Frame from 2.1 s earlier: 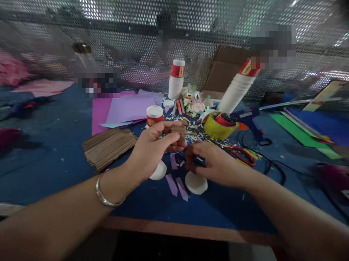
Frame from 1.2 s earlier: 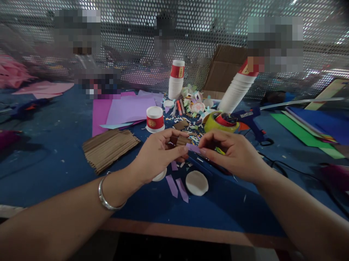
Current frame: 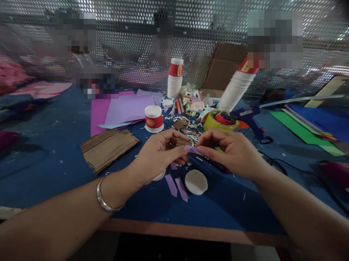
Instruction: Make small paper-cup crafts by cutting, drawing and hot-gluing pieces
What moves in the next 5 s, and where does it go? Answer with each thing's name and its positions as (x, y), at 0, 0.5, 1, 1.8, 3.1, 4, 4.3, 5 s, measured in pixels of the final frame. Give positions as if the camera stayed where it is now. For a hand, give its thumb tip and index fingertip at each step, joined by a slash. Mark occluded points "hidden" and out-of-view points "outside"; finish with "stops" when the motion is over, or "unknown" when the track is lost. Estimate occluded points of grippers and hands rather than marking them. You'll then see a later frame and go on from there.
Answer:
small brown cardboard piece: (182, 143) (181, 143) (183, 150) (190, 150) (179, 136) (181, 137) stops
purple paper strip: (193, 149) (192, 148) (193, 139) (196, 137) (171, 129) (168, 133) (168, 134) (171, 133)
blue hot glue gun: (249, 117) (249, 117) (249, 117) (249, 117) (249, 117) (261, 105) (252, 103) (238, 114)
left hand: (193, 148)/(189, 142) (192, 147)/(187, 140) (187, 142)/(181, 140) (192, 150)/(189, 138) (190, 143)/(181, 129) (192, 147)/(179, 131) (191, 148)/(178, 131) (194, 150)/(183, 133)
right hand: (196, 149)/(199, 149) (195, 149)/(199, 146) (195, 150)/(197, 138) (197, 148)/(201, 152) (228, 134)/(231, 136) (248, 118)/(267, 108) (238, 124)/(253, 119) (231, 133)/(239, 127)

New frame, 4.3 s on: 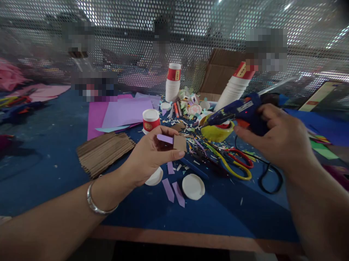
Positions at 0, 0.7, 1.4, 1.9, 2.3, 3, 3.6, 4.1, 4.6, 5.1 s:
small brown cardboard piece: (179, 143) (180, 144) (180, 144) (180, 144) (181, 145) (176, 134) (180, 138) (174, 135) (176, 136) (178, 137)
purple paper strip: (165, 138) (168, 138) (168, 138) (168, 139) (167, 141) (161, 131) (165, 133) (159, 131) (161, 132) (163, 133)
blue hot glue gun: (245, 111) (231, 121) (231, 121) (230, 122) (231, 121) (259, 106) (241, 117) (245, 121) stops
left hand: (188, 154)/(175, 136) (190, 155)/(179, 138) (191, 154)/(178, 137) (191, 156)/(179, 138) (190, 154)/(176, 139) (184, 143)/(173, 129) (189, 149)/(180, 131) (184, 144)/(174, 129) (185, 146)/(176, 130) (187, 149)/(177, 130)
right hand: (234, 129)/(249, 124) (227, 138)/(235, 132) (231, 136)/(230, 127) (230, 136)/(228, 123) (232, 134)/(234, 123) (249, 121)/(261, 109) (234, 125)/(246, 118) (185, 177)/(184, 174) (176, 204)/(178, 189) (182, 189)/(185, 192)

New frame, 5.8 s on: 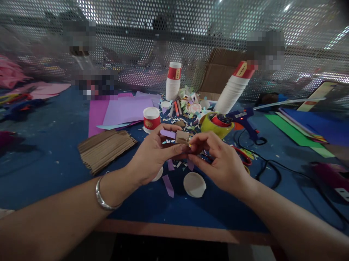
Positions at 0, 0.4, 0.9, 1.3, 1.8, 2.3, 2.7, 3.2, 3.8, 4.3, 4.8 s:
small brown cardboard piece: (182, 137) (177, 132) (182, 137) (184, 143) (185, 145) (187, 147) (187, 149) (188, 149) (186, 146) (188, 146) (191, 148)
purple paper strip: (168, 133) (162, 130) (168, 133) (172, 137) (173, 140) (174, 142) (174, 143) (175, 143) (175, 138) stops
purple paper strip: (185, 160) (186, 147) (194, 145) (192, 146) (192, 148) hidden hidden hidden (193, 150) hidden hidden
left hand: (190, 146)/(178, 131) (184, 140)/(174, 126) (189, 147)/(180, 130) (193, 154)/(185, 136) (196, 160)/(187, 137) (196, 162)/(188, 140) (195, 164)/(189, 142) (196, 162)/(189, 142) (193, 156)/(180, 140) (193, 151)/(178, 133) (193, 156)/(181, 132)
right hand: (191, 154)/(191, 146) (190, 155)/(189, 149) (198, 145)/(198, 144) (195, 146)/(196, 145) (196, 149)/(197, 148) (193, 149)/(197, 142) (193, 149)/(195, 142) (194, 149)/(195, 142) (195, 147)/(196, 146) (194, 154)/(194, 152) (190, 156)/(193, 140)

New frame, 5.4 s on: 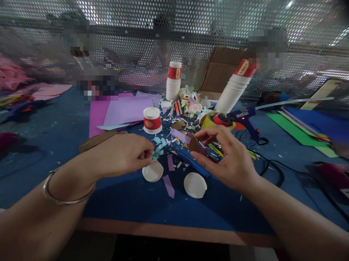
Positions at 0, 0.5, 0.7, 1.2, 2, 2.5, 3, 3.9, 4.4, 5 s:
small brown cardboard piece: (192, 142) (193, 142) (193, 142) (190, 145) (185, 144) (184, 143) (186, 142) (185, 140) (187, 141) (173, 129)
purple paper strip: (181, 136) (181, 136) (181, 135) (180, 136) (171, 141) (171, 138) (175, 137) (174, 135) (176, 133) (162, 123)
purple paper strip: (202, 148) (203, 149) (203, 148) (202, 151) (196, 147) hidden hidden hidden hidden (184, 135)
white paper cup bottom: (153, 171) (153, 172) (166, 149) (179, 147) (182, 140) (182, 143) (186, 144) (185, 142) (187, 142) (174, 127)
left hand: (152, 160)/(142, 164) (147, 162)/(140, 167) (162, 146)/(157, 149) (190, 152)/(187, 141) (191, 152)/(185, 128) (191, 151)/(183, 127) (193, 157)/(191, 137) (190, 151)/(188, 142) (191, 151)/(189, 142) (179, 134)/(174, 126)
right hand: (194, 151)/(197, 138) (194, 152)/(198, 138) (195, 151)/(198, 138) (192, 153)/(195, 143) (196, 147)/(196, 139) (193, 148)/(194, 139) (192, 151)/(194, 139) (191, 153)/(194, 136) (190, 153)/(194, 136) (189, 193)/(200, 188)

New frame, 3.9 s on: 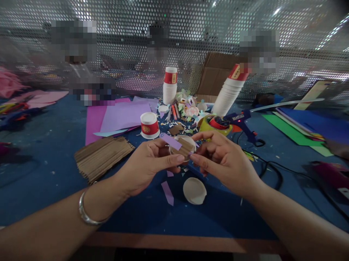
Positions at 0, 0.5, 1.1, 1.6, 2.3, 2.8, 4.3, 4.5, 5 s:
small brown cardboard piece: (183, 146) (184, 147) (171, 135) (171, 134) (171, 134) (170, 134) hidden hidden hidden
purple paper strip: (171, 141) (173, 139) (159, 129) (160, 129) (159, 129) (159, 130) (175, 155) (174, 157) (174, 159)
white paper cup bottom: (183, 148) (184, 148) (171, 133) (171, 134) (170, 133) (169, 136) (183, 162) (183, 164) (181, 166)
white paper cup bottom: (195, 191) (195, 191) (194, 191) (195, 190) (200, 166) (199, 166) (193, 162) (191, 163) (189, 166)
left hand: (188, 158)/(186, 147) (189, 157)/(187, 148) (176, 140)/(172, 131) (176, 141)/(172, 132) (176, 143)/(170, 126) (176, 147)/(169, 128) (196, 179)/(184, 153) (196, 183)/(185, 157) (193, 183)/(184, 156)
right hand: (189, 160)/(192, 142) (188, 160)/(192, 142) (189, 200)/(199, 194) (200, 197)/(203, 202) (201, 153)/(196, 158) (200, 153)/(196, 158) (192, 170)/(191, 151) (190, 172)/(189, 152) (189, 174)/(184, 153)

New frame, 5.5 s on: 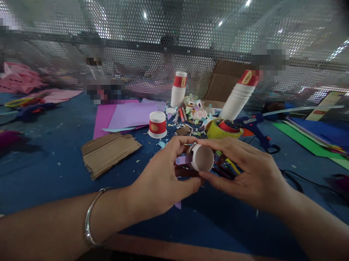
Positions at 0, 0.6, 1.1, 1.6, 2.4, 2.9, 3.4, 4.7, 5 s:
left hand: (206, 181)/(201, 145) (207, 180)/(205, 145) (209, 170)/(204, 150) (209, 180)/(204, 150) (201, 165)/(196, 147) (207, 172)/(193, 157) (213, 177)/(190, 173) (196, 169)/(197, 179) (196, 168)/(198, 179)
right hand: (204, 170)/(199, 145) (204, 168)/(198, 145) (204, 169)/(199, 148) (203, 171)/(197, 148) (201, 171)/(194, 148) (213, 158)/(201, 151) (215, 161)/(201, 157) (209, 160)/(205, 137) (210, 159)/(208, 133)

